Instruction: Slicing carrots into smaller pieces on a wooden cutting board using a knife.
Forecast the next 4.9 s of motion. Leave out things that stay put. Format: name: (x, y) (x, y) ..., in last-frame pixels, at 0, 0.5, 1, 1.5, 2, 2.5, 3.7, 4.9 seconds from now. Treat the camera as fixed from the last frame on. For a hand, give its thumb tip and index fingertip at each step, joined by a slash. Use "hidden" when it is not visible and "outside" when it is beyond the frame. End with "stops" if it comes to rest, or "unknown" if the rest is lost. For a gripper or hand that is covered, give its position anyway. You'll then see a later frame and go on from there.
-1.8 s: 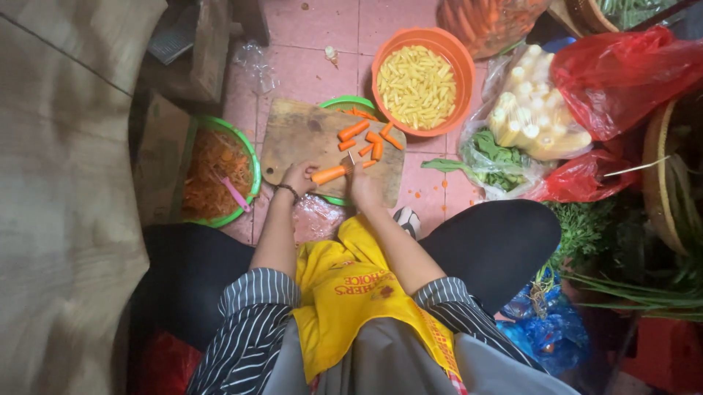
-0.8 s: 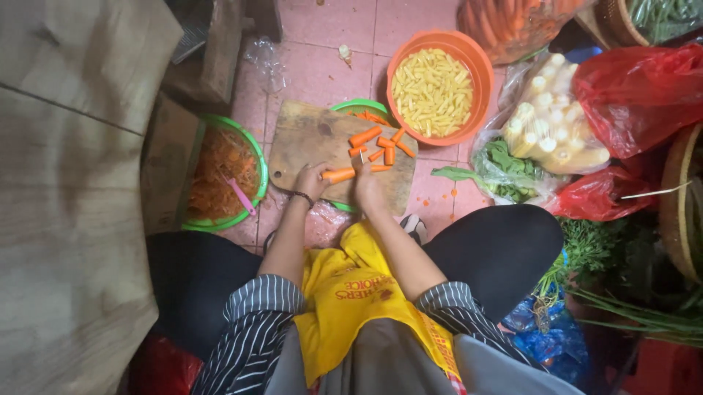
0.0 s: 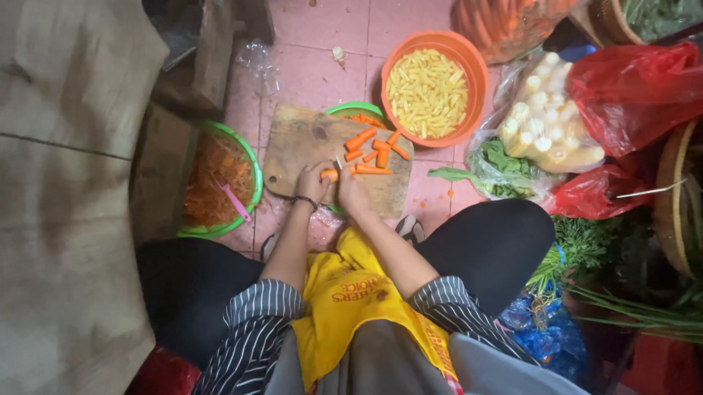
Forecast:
kitchen knife: (337, 166) (370, 163) (365, 165) (345, 173) (347, 169) stops
long peeled carrot: (330, 174) (315, 174) (315, 174) (320, 166) (339, 178) (339, 176) (342, 180) (345, 179)
left hand: (331, 177)/(331, 167) (349, 178)/(359, 169) (353, 175)/(360, 169) (324, 173)/(318, 158) (333, 173)/(331, 168) (342, 180)/(338, 171) stops
right hand: (343, 179)/(345, 175) (377, 171)/(373, 175) (367, 177)/(368, 176) (351, 184)/(355, 182) stops

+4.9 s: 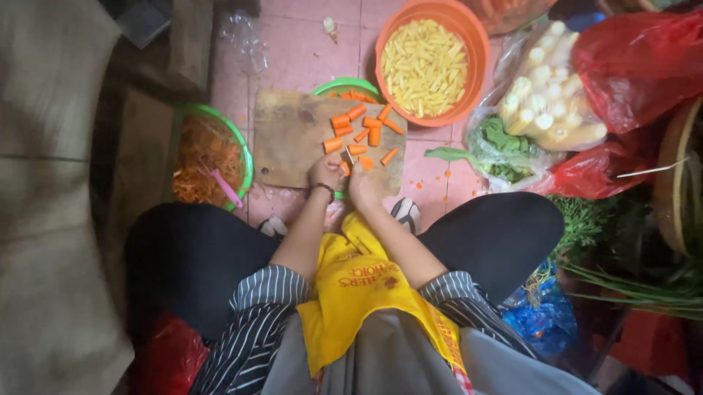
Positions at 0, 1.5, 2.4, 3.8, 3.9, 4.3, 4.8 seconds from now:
kitchen knife: (348, 157) (347, 162) (370, 154) (355, 176) (341, 171) (311, 94) (356, 146)
thick carrot chunk: (333, 145) (333, 145) (327, 151) (238, 135) (241, 135) (253, 134) (330, 149)
left hand: (344, 170)/(340, 165) (342, 170)/(341, 166) (324, 152)/(323, 143) (244, 137)/(235, 127) (246, 139)/(237, 128) (257, 137)/(244, 128) (333, 156)/(329, 143)
right hand: (354, 172)/(359, 171) (357, 180)/(360, 175) (372, 170)/(380, 166) (361, 157)/(361, 158) (350, 159)/(344, 157) (330, 90)/(330, 88) (364, 153)/(370, 151)

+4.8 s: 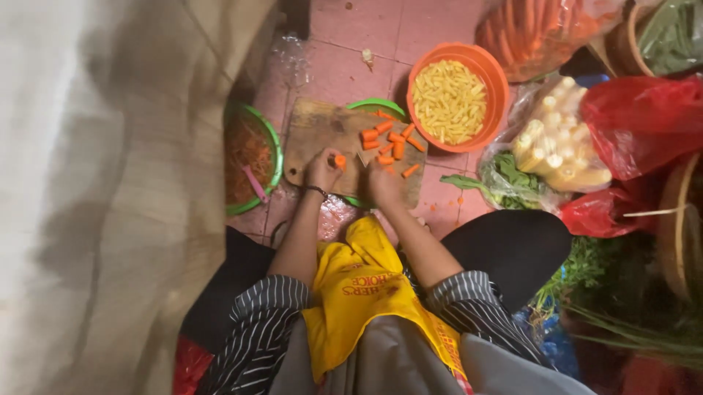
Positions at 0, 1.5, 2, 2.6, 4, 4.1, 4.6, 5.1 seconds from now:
kitchen knife: (365, 159) (357, 164) (353, 164) (352, 164) (343, 202) (338, 195) (344, 169) (340, 167)
short carrot segment: (370, 145) (370, 145) (370, 145) (370, 145) (358, 153) (357, 153) (356, 170) hidden
left hand: (341, 169)/(338, 155) (346, 174)/(343, 168) (348, 173)/(343, 169) (344, 173)/(342, 169) (333, 157)/(334, 155) (331, 156)/(330, 152) (336, 174)/(332, 170) (332, 172)/(329, 171)
right hand: (372, 166)/(376, 165) (361, 179)/(364, 176) (364, 181)/(367, 171) (358, 179)/(362, 175) (352, 217)/(352, 205) (348, 207)/(350, 202) (352, 184)/(354, 181) (352, 183)/(352, 177)

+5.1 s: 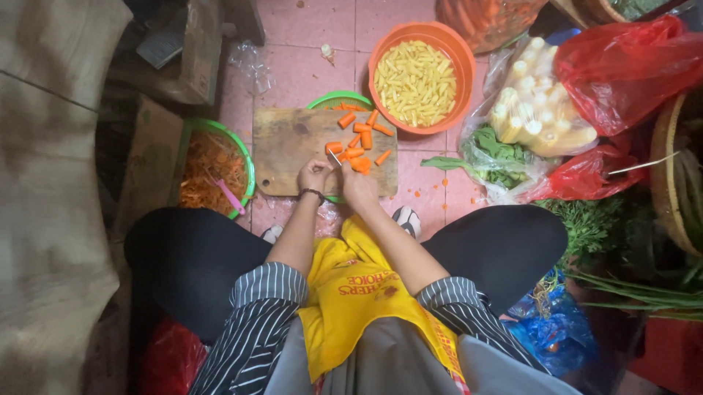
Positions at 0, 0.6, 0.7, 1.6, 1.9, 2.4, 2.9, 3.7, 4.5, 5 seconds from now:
thick carrot chunk: (333, 147) (333, 147) (333, 147) (333, 147) (333, 147) (333, 147) (333, 147) (333, 147) (343, 166) (342, 168)
short carrot segment: hidden hidden hidden (307, 169) (327, 174) (327, 172) hidden hidden hidden hidden
left hand: (331, 166)/(327, 165) (334, 166)/(330, 165) (331, 166)/(328, 166) (305, 164)/(308, 161) (323, 170)/(323, 164) (322, 169)/(321, 164) (322, 166)/(320, 163) (335, 176)/(333, 171) (334, 169)/(331, 155) (336, 165)/(332, 165)

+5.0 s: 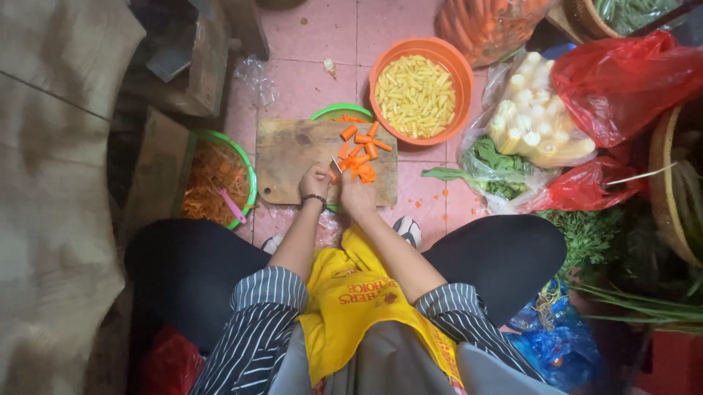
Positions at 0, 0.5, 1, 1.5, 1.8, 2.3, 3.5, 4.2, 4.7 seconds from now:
kitchen knife: (336, 167) (336, 174) (333, 171) (333, 171) (377, 149) (381, 150) (333, 174) (341, 180) (335, 174)
left hand: (331, 175)/(327, 174) (335, 180)/(332, 176) (335, 183)/(331, 179) (335, 181)/(331, 181) (349, 166)/(346, 159) (356, 156)/(354, 145) (336, 184)/(331, 183) stops
right hand: (347, 183)/(349, 174) (343, 189)/(348, 182) (341, 185)/(347, 182) (343, 188)/(347, 185) (376, 162)/(384, 160) (382, 164)/(389, 163) (345, 188)/(347, 180) (351, 192)/(354, 189) (348, 190)/(350, 186)

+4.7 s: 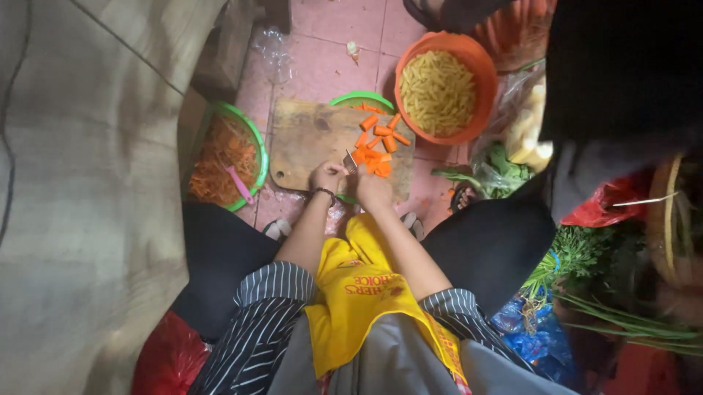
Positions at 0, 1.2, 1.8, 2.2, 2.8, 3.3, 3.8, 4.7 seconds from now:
kitchen knife: (350, 161) (395, 144) (341, 159) (341, 156) (336, 159) (346, 159) (400, 154) (347, 162)
short carrot segment: (361, 139) (360, 133) (327, 169) (335, 167) (330, 165) (336, 172) hidden hidden
left hand: (346, 171)/(343, 168) (354, 136)/(349, 127) (323, 162)/(324, 154) (328, 164)/(329, 159) (328, 165)/(330, 158) (331, 166)/(330, 161) (369, 147)/(373, 129) (341, 169)/(336, 164)
right hand: (361, 179)/(364, 174) (394, 157)/(402, 156) (347, 173)/(350, 170) (348, 173)/(351, 170) (343, 172)/(346, 170) (349, 171)/(355, 171) (406, 168)/(411, 163) (360, 176)/(361, 171)

